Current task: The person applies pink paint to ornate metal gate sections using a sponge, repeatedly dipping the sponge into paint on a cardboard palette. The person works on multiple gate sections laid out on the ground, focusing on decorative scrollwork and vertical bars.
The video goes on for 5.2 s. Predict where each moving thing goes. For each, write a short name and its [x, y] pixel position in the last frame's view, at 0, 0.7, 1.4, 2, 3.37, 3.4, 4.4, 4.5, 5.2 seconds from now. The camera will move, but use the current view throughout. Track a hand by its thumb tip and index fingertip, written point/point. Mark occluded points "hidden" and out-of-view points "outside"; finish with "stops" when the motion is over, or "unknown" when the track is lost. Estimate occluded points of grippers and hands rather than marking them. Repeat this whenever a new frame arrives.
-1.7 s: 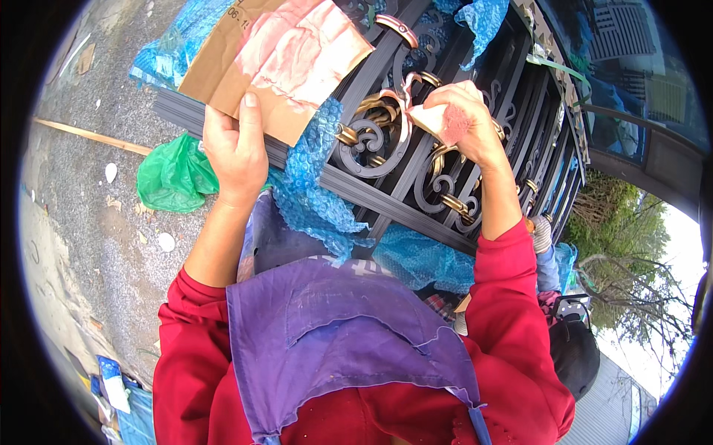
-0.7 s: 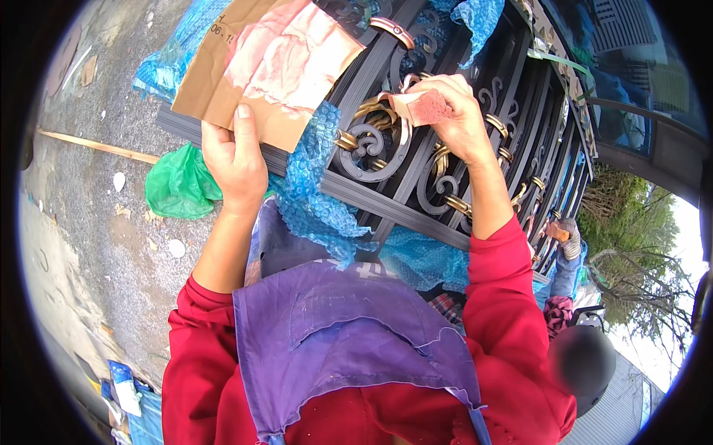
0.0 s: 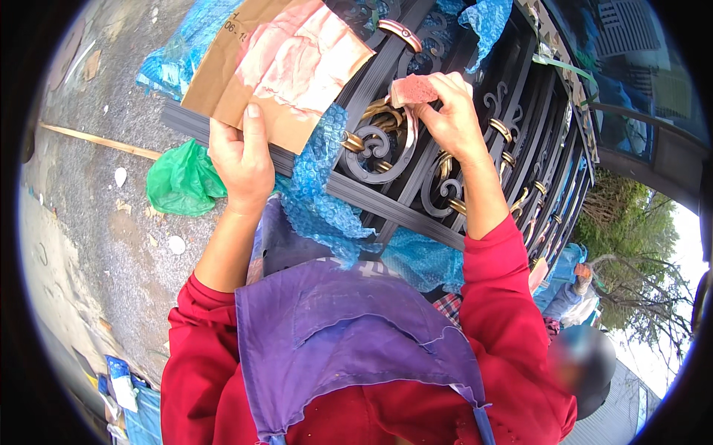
cardboard paint palette: [275, 67] [273, 66] [264, 68] [268, 64] [299, 89] [291, 85] [226, 92] [233, 82] [277, 22]
paint-stained sponge: [413, 91] [454, 72] [429, 57] [437, 71] [372, 105] [377, 100] [363, 65] [368, 65] [385, 32]
right hand: [416, 102]/[418, 82] [447, 89]/[455, 73] [429, 82]/[438, 77] [435, 94]/[441, 80] [372, 128]/[378, 94] [375, 125]/[382, 89] [355, 83]/[342, 68] [359, 80]/[346, 66] [375, 42]/[363, 33]

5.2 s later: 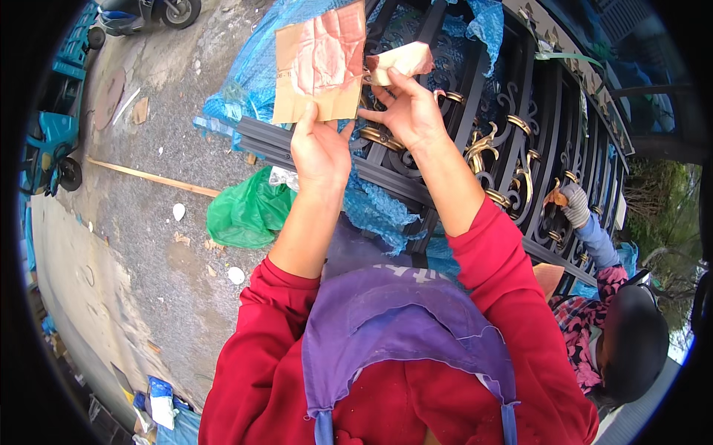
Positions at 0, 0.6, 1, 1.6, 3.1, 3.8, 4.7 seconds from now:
cardboard paint palette: [320, 65] [311, 66] [293, 74] [305, 72] [319, 75] [304, 76] [295, 77]
paint-stained sponge: [400, 62] [391, 97] [388, 110] [386, 105] [418, 60] [383, 115] [378, 110]
left hand: [309, 104]/[311, 85] [302, 100]/[313, 81] [292, 105]/[306, 87] [296, 103]/[307, 86] [311, 106]/[311, 93] [295, 109]/[305, 91] [289, 110]/[300, 90]
right hand: [393, 70]/[384, 66] [391, 121]/[396, 108] [397, 124]/[391, 109] [393, 126]/[388, 107] [407, 83]/[402, 64] [394, 116]/[377, 110] [389, 116]/[374, 104]

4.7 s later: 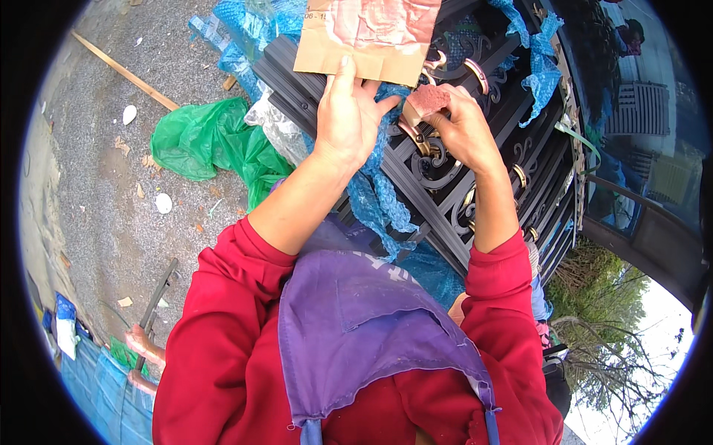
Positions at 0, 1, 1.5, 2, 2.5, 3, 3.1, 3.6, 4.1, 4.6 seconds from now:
cardboard paint palette: [369, 24] [372, 25] [368, 27] [363, 27] [368, 31] [369, 29] [371, 26] [432, 41] [452, 65] [383, 30]
paint-stained sponge: [424, 105] [435, 103] [415, 106] [422, 111] [449, 138] [447, 172] [453, 171] [532, 142] [487, 114] [484, 144]
left hand: [346, 56]/[358, 40] [345, 57]/[361, 42] [344, 58]/[359, 40] [341, 56]/[356, 39] [344, 56]/[360, 39] [344, 58]/[361, 41] [346, 57]/[362, 42] [395, 66]/[394, 52] [416, 97]/[413, 82] [344, 59]/[349, 59]
right hand: [432, 117]/[424, 97] [437, 115]/[430, 96] [426, 121]/[419, 102] [435, 124]/[431, 102] [445, 143]/[439, 127] [448, 171]/[446, 152] [453, 172]/[454, 151] [511, 147]/[520, 133] [485, 124]/[496, 102] [476, 151]/[477, 134]

